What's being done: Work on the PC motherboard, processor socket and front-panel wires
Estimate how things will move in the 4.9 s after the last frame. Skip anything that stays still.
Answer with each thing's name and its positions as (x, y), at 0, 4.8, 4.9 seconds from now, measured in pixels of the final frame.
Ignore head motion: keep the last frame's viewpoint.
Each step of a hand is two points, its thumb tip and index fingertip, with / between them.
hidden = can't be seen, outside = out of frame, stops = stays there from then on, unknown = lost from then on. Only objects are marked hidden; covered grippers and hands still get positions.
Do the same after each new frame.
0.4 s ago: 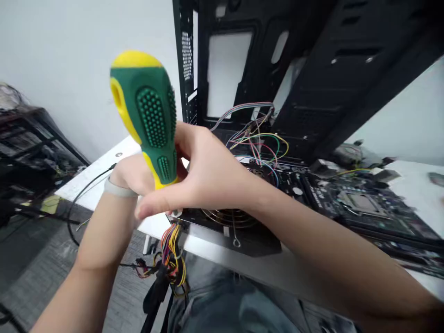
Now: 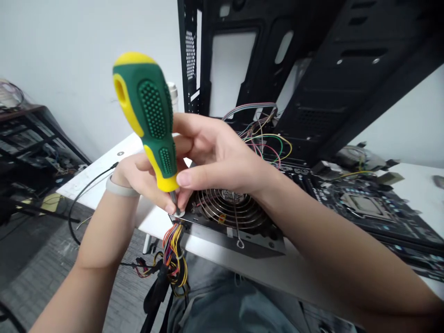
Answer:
right hand: (176, 181)/(133, 128) (151, 204)/(153, 173) (157, 201)/(153, 172)

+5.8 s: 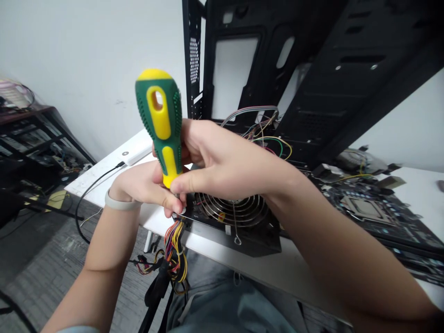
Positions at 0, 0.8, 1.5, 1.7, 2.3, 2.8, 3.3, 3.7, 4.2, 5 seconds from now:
green and yellow screwdriver: (166, 143) (153, 144) hidden hidden (303, 165) (305, 139) (342, 205) (344, 234) (346, 233) (347, 243)
round wire fan grille: (231, 203) (231, 203) (231, 203) (231, 203) (238, 194) (237, 192) (243, 197) (244, 201) (246, 196) (243, 195)
left hand: (186, 213)/(180, 209) (181, 211)/(172, 214) (186, 168)/(189, 170) (185, 180)/(190, 178) (190, 190)/(192, 190) (192, 201)/(190, 205) (196, 174)/(196, 170) (192, 261)/(203, 269) (197, 217)/(211, 222) (182, 213)/(195, 214)
right hand: (171, 188)/(153, 165) (169, 191)/(156, 171) (209, 61)/(233, 14) unknown

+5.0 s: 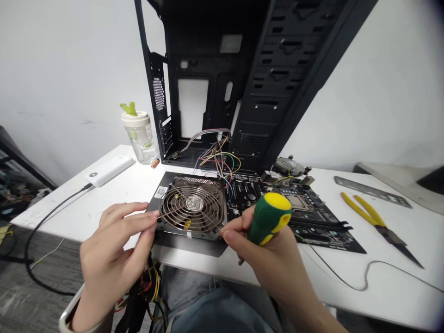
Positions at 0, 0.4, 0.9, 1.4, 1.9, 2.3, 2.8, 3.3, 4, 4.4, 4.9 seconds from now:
green and yellow screwdriver: (262, 227) (267, 222) (255, 217) (249, 223) (262, 230) (262, 239) (269, 237) (253, 243) stops
left hand: (149, 225)/(157, 224) (154, 219)/(163, 216) (155, 218)/(162, 216) (156, 217)/(161, 219) (149, 226)/(161, 221) (155, 228)/(164, 220) (158, 228)/(164, 221) (160, 229)/(166, 221) (160, 230)/(166, 221) (160, 230)/(165, 221) (168, 230)/(172, 218)
right hand: (222, 232)/(230, 242) (225, 225)/(235, 233) (221, 222)/(227, 229) (220, 226)/(229, 233) (231, 227)/(239, 233) (232, 233)/(230, 229) (239, 233)/(237, 212) (232, 247)/(227, 247) (233, 250)/(222, 230) stops

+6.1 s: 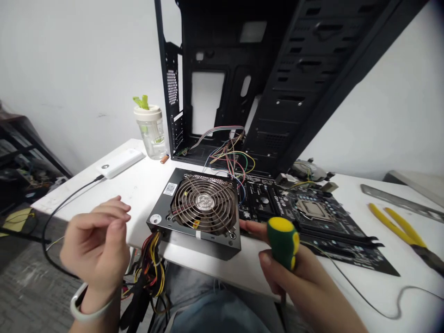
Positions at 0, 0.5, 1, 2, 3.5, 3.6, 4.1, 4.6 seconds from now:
green and yellow screwdriver: (283, 252) hidden (167, 148) (183, 167) (151, 157) (153, 157) (149, 156) (147, 156)
left hand: (122, 219)/(118, 225) (118, 219)/(147, 217) (151, 213)/(154, 218) (132, 213)/(142, 217) (158, 214)/(156, 214) (160, 214)/(155, 214) (153, 212)/(155, 212) (162, 211)/(156, 216)

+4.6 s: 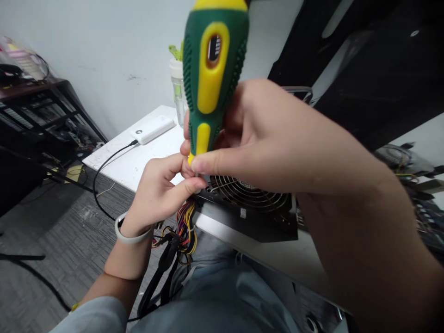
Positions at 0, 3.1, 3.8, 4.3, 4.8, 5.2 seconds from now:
left hand: (208, 181)/(197, 185) (333, 200)/(348, 186) (339, 238)/(359, 218) (310, 225)/(329, 209) (343, 205)/(341, 198) (349, 210)/(352, 193)
right hand: (188, 165)/(187, 156) outside outside outside/(430, 214) outside/(420, 193) (374, 218)/(353, 211)

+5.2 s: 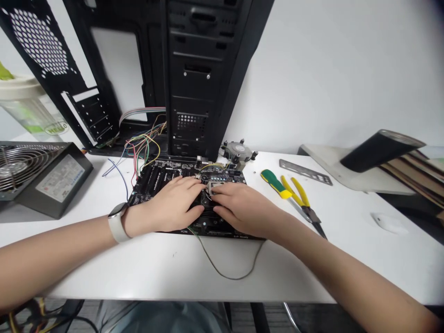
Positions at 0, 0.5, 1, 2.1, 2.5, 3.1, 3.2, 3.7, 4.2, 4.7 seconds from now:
metal CPU socket lever: hidden hidden hidden hidden hidden hidden (222, 196) (225, 193) (237, 190) (243, 198)
left hand: (201, 205)/(206, 189) (201, 205)/(205, 191) (199, 207)/(204, 189) (200, 205)/(207, 192) (201, 204)/(205, 200) (201, 204)/(206, 199) (200, 205)/(206, 200) (200, 206)/(207, 199) (200, 207)/(206, 199) (199, 207)/(203, 196)
right hand: (214, 207)/(212, 203) (214, 211)/(211, 200) (213, 210)/(211, 202) (207, 216)/(208, 202) (205, 216)/(207, 205) (215, 211)/(209, 201) (220, 202)/(214, 196) (225, 189)/(221, 176) (239, 188)/(239, 190) (256, 190)/(239, 166)

